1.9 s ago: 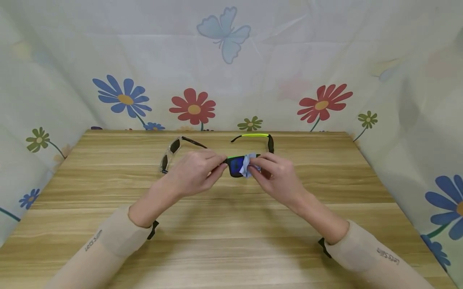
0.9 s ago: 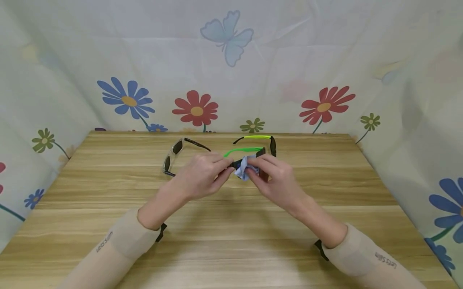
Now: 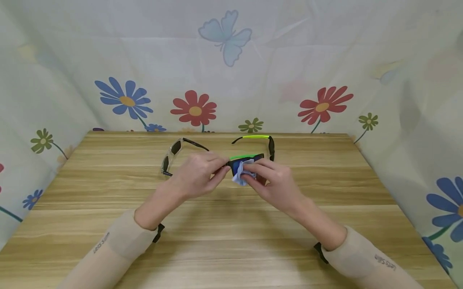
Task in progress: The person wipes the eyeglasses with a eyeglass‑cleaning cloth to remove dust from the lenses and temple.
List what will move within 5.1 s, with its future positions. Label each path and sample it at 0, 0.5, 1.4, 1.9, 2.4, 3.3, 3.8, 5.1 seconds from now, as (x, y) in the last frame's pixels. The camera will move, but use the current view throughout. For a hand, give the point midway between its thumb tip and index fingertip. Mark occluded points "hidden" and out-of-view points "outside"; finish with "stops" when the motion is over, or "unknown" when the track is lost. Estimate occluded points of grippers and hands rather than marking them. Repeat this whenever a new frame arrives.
light blue cleaning cloth: (241, 173) (241, 171) (250, 163) (256, 163) stops
right hand: (246, 174) (244, 171) (254, 166) (259, 163) (264, 160) stops

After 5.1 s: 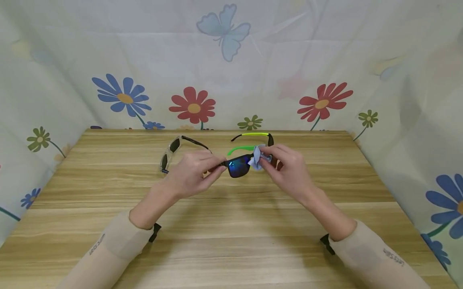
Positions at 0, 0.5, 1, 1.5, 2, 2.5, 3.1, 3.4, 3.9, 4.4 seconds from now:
black sunglasses with green temples and blue lenses: (245, 161) (244, 165) (243, 171) (244, 171) (243, 171) (242, 173) (237, 178) (237, 178) (237, 173) (238, 171)
light blue cleaning cloth: (257, 159) (253, 163) (254, 171) (252, 174) (249, 175) (247, 177) (248, 178) (247, 183) (245, 180) (250, 173)
left hand: (230, 167) (231, 170) (231, 174) (229, 166) (227, 163) (227, 166) (222, 171) (222, 174) stops
right hand: (262, 157) (256, 161) (256, 169) (257, 172) (257, 174) (253, 177) (254, 175) (253, 178) (250, 177) (257, 172)

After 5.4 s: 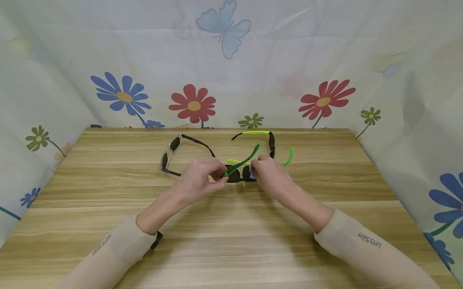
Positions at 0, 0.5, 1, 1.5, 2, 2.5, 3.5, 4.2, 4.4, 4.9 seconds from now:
black sunglasses with green temples and blue lenses: (239, 174) (240, 176) (239, 178) (239, 179) (238, 175) (235, 170) (235, 166) (238, 170) (238, 170) (237, 165)
light blue cleaning cloth: (252, 172) (250, 175) (247, 176) (254, 177) (251, 171) (238, 174) (236, 172) (240, 171) (241, 171) (236, 171)
right hand: (256, 170) (255, 172) (253, 173) (260, 172) (256, 167) (241, 172) stops

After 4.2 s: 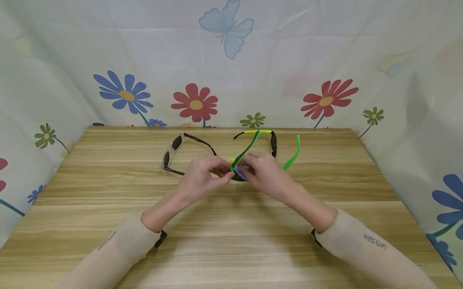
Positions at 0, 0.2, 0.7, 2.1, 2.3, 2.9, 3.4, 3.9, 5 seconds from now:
black sunglasses with green temples and blue lenses: (239, 170) (239, 170) (238, 165) (235, 164) (232, 164) (234, 165) (231, 167) (229, 171) (227, 180)
light blue cleaning cloth: (241, 171) (242, 171) (237, 171) (234, 172) (234, 173) (254, 165) (258, 163) (255, 167) (254, 184)
left hand: (237, 172) (236, 172) (235, 171) (232, 169) (229, 168) (218, 159) (214, 155) stops
right hand: (241, 168) (243, 168) (242, 172) (238, 174) (239, 176) (259, 169) (265, 167) (262, 169) (261, 178)

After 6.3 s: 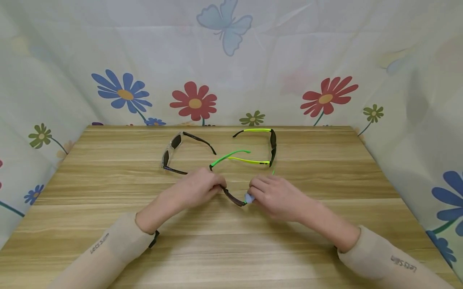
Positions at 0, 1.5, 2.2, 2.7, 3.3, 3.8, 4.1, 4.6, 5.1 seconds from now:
black sunglasses with green temples and blue lenses: (230, 193) (224, 202) (225, 201) (223, 202) (223, 202) stops
light blue cleaning cloth: (250, 197) (238, 211) (258, 202) (267, 194) (255, 197) (239, 212) (238, 211) (252, 204) (263, 193)
left hand: (228, 189) (223, 194) (222, 193) (222, 193) (222, 193) (223, 192) (223, 192) (222, 192) (219, 191)
right hand: (255, 194) (246, 214) (262, 204) (273, 196) (261, 200) (246, 211) (246, 212) (257, 205) (269, 193)

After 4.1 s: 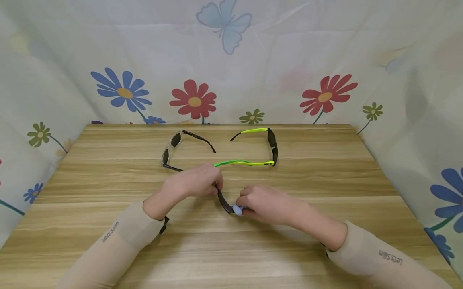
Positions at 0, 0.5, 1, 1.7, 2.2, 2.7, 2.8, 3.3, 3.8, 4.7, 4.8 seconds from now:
black sunglasses with green temples and blue lenses: (223, 200) (223, 198) (220, 198) (209, 193) (214, 205) (221, 208) stops
light blue cleaning cloth: (238, 210) (252, 202) (263, 191) (271, 183) (267, 172) (249, 176) (245, 175) (230, 177) (227, 176) (243, 179) (247, 179)
left hand: (223, 190) (222, 191) (219, 189) (210, 186) (217, 199) (224, 202) stops
right hand: (246, 210) (257, 203) (269, 191) (276, 185) (271, 175) (253, 178) (249, 177) (239, 177) (235, 177) (252, 180) (255, 180)

